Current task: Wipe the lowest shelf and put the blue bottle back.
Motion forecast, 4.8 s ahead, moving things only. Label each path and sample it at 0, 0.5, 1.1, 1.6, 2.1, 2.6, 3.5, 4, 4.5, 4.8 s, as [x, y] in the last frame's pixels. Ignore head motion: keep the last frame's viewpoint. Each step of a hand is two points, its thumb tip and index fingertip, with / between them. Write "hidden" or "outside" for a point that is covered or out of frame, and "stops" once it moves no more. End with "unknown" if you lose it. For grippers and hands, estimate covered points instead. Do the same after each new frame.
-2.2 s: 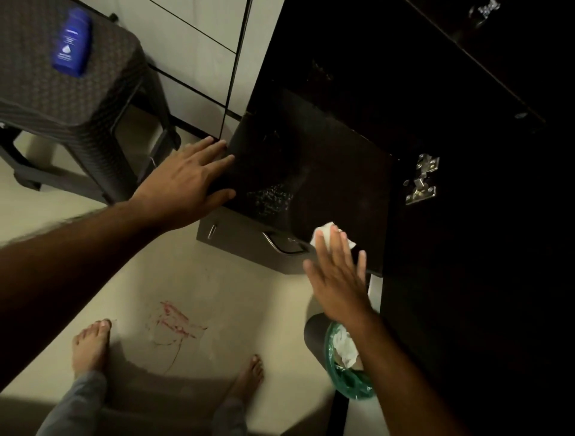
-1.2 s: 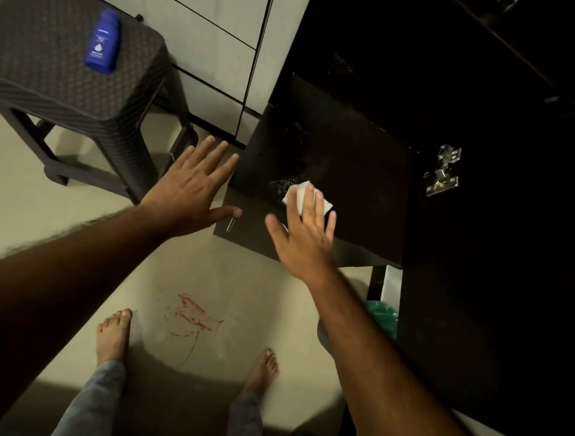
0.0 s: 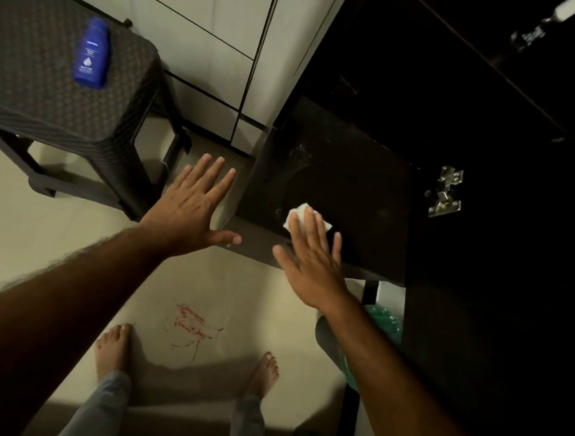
white tissue: [305, 218] [289, 213] [287, 226] [256, 210] [261, 199] [268, 173] [293, 152] [314, 147] [317, 112] [319, 110]
left hand: [244, 238]/[232, 164] [226, 250]/[228, 177] [215, 246]/[219, 171] [194, 238]/[195, 161] [172, 224]/[172, 148] [179, 218]/[177, 144] [233, 199]/[222, 126] [276, 199]/[267, 130] [263, 190]/[252, 127] [277, 196]/[265, 134]
right hand: [278, 248]/[296, 211] [254, 240]/[280, 206] [248, 253]/[282, 219] [219, 238]/[252, 203] [229, 225]/[260, 191] [235, 197]/[265, 166] [261, 175]/[286, 147] [290, 168]/[304, 140] [288, 123]/[306, 102] [302, 127]/[310, 101]

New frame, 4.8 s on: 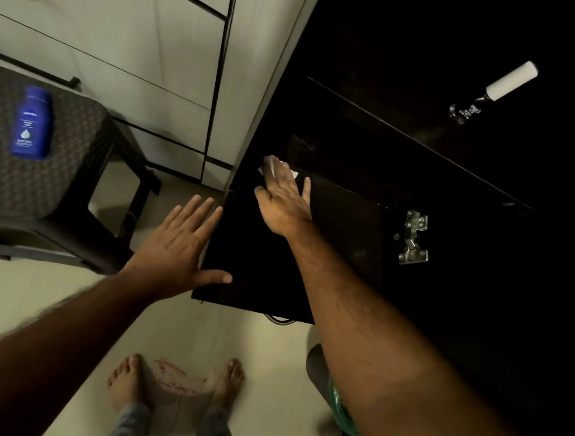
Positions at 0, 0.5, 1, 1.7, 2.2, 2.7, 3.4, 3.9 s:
white tissue: [277, 167] [334, 191] [351, 201] [273, 165] [329, 222] [377, 206] [389, 208] [407, 199]
left hand: [233, 276]/[219, 204] [249, 276]/[221, 207] [242, 270]/[212, 200] [189, 269]/[167, 198] [258, 298]/[234, 219] [308, 295]/[288, 226] [307, 285]/[287, 224] [307, 289]/[287, 226]
right hand: [260, 186]/[267, 158] [321, 212]/[329, 183] [331, 212]/[343, 198] [260, 199]/[251, 159] [323, 259]/[321, 222] [354, 217]/[373, 205] [375, 239]/[385, 221] [409, 216]/[422, 210]

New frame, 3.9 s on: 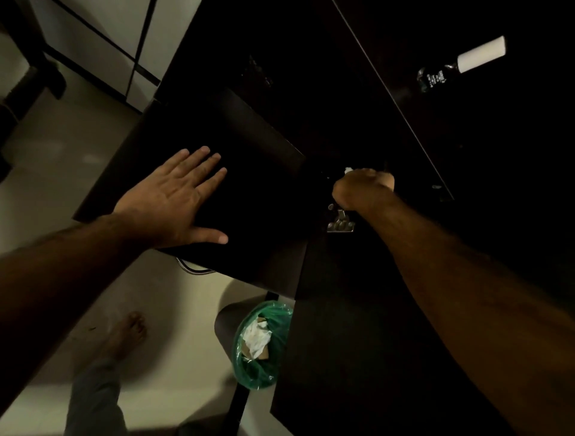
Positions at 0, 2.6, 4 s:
white tissue: [349, 170] [353, 167] [413, 143]
left hand: [230, 235]/[221, 164] [258, 231]/[250, 166] [258, 201]/[265, 142]
right hand: [347, 186]/[359, 184] [311, 156]/[351, 164] [360, 149]/[408, 136]

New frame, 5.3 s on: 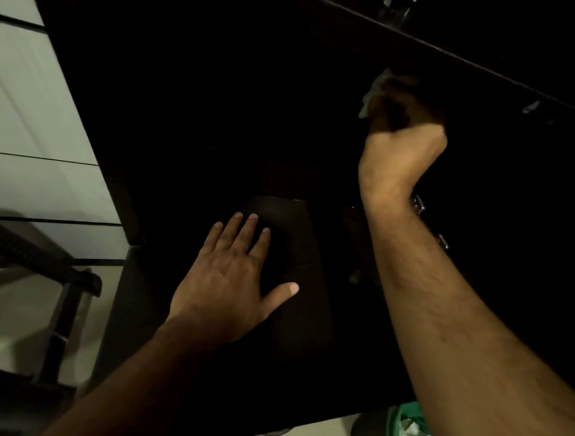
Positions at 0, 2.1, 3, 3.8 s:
white tissue: [378, 93] [297, 127] [268, 83] hidden
left hand: [301, 281]/[269, 217] [239, 275]/[222, 228] [241, 264]/[216, 211] [141, 259]/[70, 177]
right hand: [375, 102]/[375, 95] [302, 136]/[303, 130] [273, 90]/[275, 81] [274, 55]/[275, 50]

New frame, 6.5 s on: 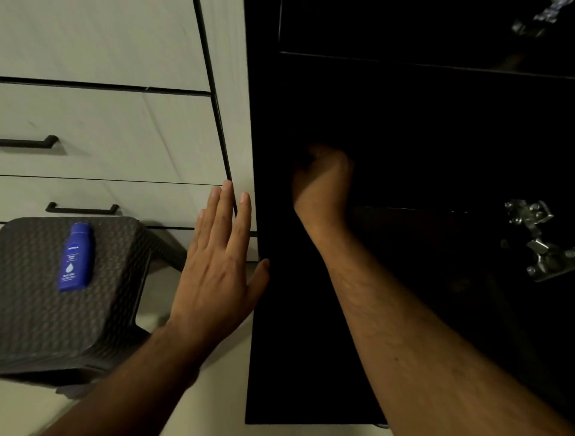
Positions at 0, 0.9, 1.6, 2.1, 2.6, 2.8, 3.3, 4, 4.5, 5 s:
white tissue: hidden [269, 211] [279, 214] hidden hidden hidden [277, 189] [282, 246] [279, 350] [266, 340]
left hand: [271, 252]/[238, 189] [244, 227]/[235, 199] [232, 159]/[261, 163] [224, 126]/[261, 147] [201, 122]/[254, 135] [199, 123]/[250, 136] [222, 158]/[261, 162] [225, 249]/[253, 238] [216, 345]/[232, 308] [130, 377]/[189, 335]
right hand: [321, 154]/[308, 148] [276, 232]/[270, 206] [327, 194]/[265, 202] unknown

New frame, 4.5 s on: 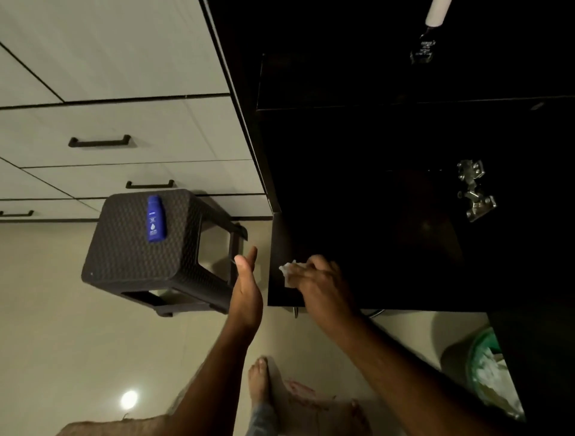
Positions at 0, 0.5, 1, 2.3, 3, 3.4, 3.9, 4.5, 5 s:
blue lotion bottle: [155, 218] [155, 218] [155, 218] [155, 218] [145, 215] [170, 234] [353, 214] [372, 162] [372, 162]
white tissue: [289, 271] [281, 263] [181, 260] hidden [133, 253] stops
left hand: [244, 253]/[256, 244] [208, 266]/[233, 258] [93, 265]/[105, 254] [129, 224]/[126, 221] [134, 222]/[135, 216] [161, 249]/[159, 233] [344, 233]/[342, 211] [361, 174]/[356, 158] [361, 176]/[352, 154]
right hand: [302, 293]/[288, 280] [283, 271]/[281, 265] [166, 266]/[160, 254] [158, 213]/[161, 206] [146, 222]/[147, 209] [172, 248]/[175, 229] [354, 233]/[360, 217] [373, 177]/[380, 161] [372, 179]/[383, 158]

